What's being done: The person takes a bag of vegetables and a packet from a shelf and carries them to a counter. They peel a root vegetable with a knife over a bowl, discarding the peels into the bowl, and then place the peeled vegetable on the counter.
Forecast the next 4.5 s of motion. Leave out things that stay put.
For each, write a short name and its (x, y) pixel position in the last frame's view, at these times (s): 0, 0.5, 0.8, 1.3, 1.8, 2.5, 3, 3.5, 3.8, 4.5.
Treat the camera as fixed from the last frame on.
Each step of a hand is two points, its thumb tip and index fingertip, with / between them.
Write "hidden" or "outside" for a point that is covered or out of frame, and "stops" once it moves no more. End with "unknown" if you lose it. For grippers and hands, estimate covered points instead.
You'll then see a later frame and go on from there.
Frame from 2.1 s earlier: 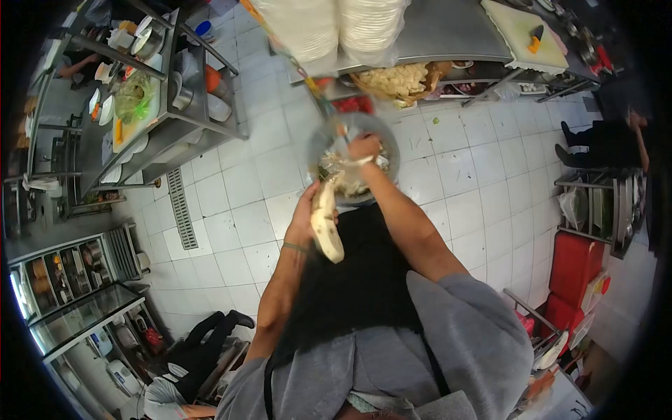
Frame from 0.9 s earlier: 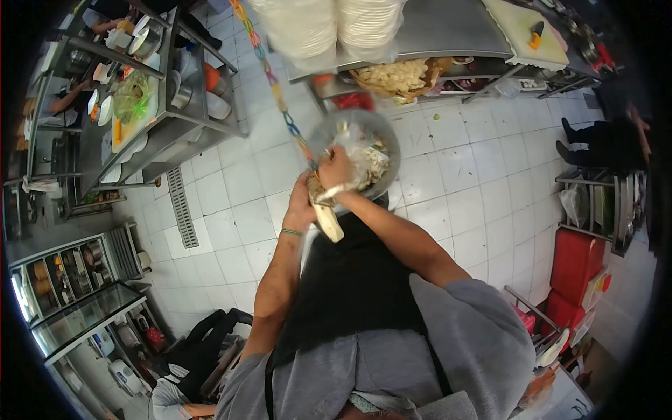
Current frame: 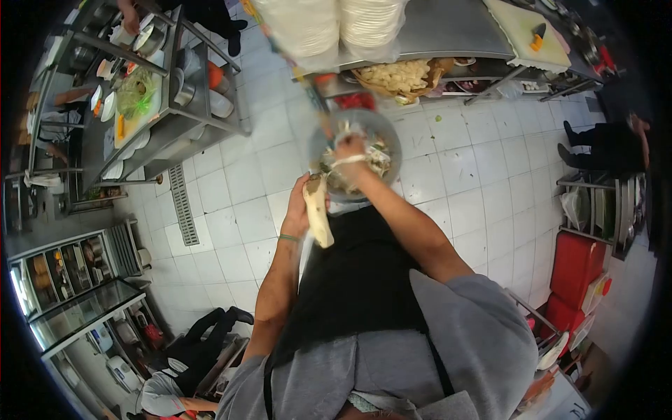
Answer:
peeler on a multicolored chain: (334, 146) (336, 150) (337, 143) (330, 158) (329, 153) (343, 137) (327, 162) (329, 158) (331, 157) (349, 140)
left hand: (308, 174)/(324, 181) (322, 174)/(336, 186) (316, 166)/(332, 173) (325, 173)/(340, 185) (311, 169)/(329, 171) (320, 170)/(338, 181) (322, 166)/(338, 177) (322, 168)/(339, 178) (323, 172)/(340, 184) (306, 174)/(327, 184)
right hand: (339, 138)/(339, 136) (344, 141)/(346, 144) (342, 140)/(341, 143) (333, 154)/(335, 153) (331, 150)/(336, 146) (347, 136)/(352, 140) (335, 142)/(338, 141) (340, 146)/(343, 145) (345, 141)/(348, 140) (352, 133)/(354, 133)

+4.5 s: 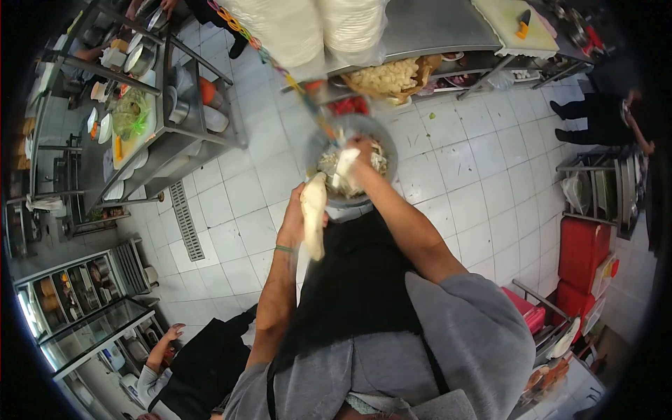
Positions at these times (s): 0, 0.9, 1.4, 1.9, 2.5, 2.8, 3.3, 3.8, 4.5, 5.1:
long white root vegetable: (313, 215) (305, 210) (297, 207) (302, 203) (333, 181) (334, 184) (330, 181) (331, 182) (337, 182) (322, 187)
peeler on a multicolored chain: (342, 146) (343, 145) (342, 137) (348, 141) (342, 148) (340, 158) (338, 160) (331, 158) (344, 159) (325, 155)
left hand: (302, 183)/(324, 191) (290, 182)/(310, 185) (272, 183)/(298, 188) (282, 176)/(302, 179) (323, 155)/(340, 159) (323, 154)/(341, 151) (317, 150)/(333, 152) (315, 153)/(334, 154) (323, 154)/(339, 150) (302, 164)/(323, 161)
right hand: (345, 139)/(347, 139) (359, 135)/(361, 137) (351, 138)/(353, 130) (362, 130)/(358, 133) (339, 152)/(331, 148) (341, 158)/(326, 164) (351, 180)/(344, 173) (346, 157)/(339, 160) (346, 164)/(344, 168) (367, 149)/(360, 158)

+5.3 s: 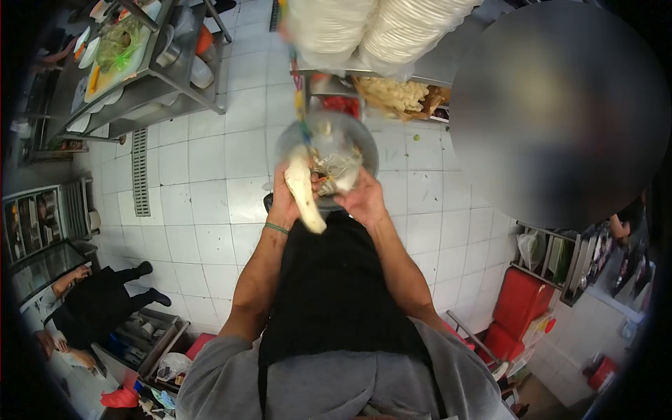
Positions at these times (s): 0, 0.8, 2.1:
long white root vegetable: (302, 191) (304, 207) (288, 212)
peeler on a multicolored chain: (315, 157) (313, 170) (333, 146)
left hand: (287, 160)/(309, 165) (288, 170)/(313, 180) (299, 225)/(298, 197)
right hand: (358, 165)/(346, 165) (334, 171)/(322, 187) (334, 138)/(334, 134)

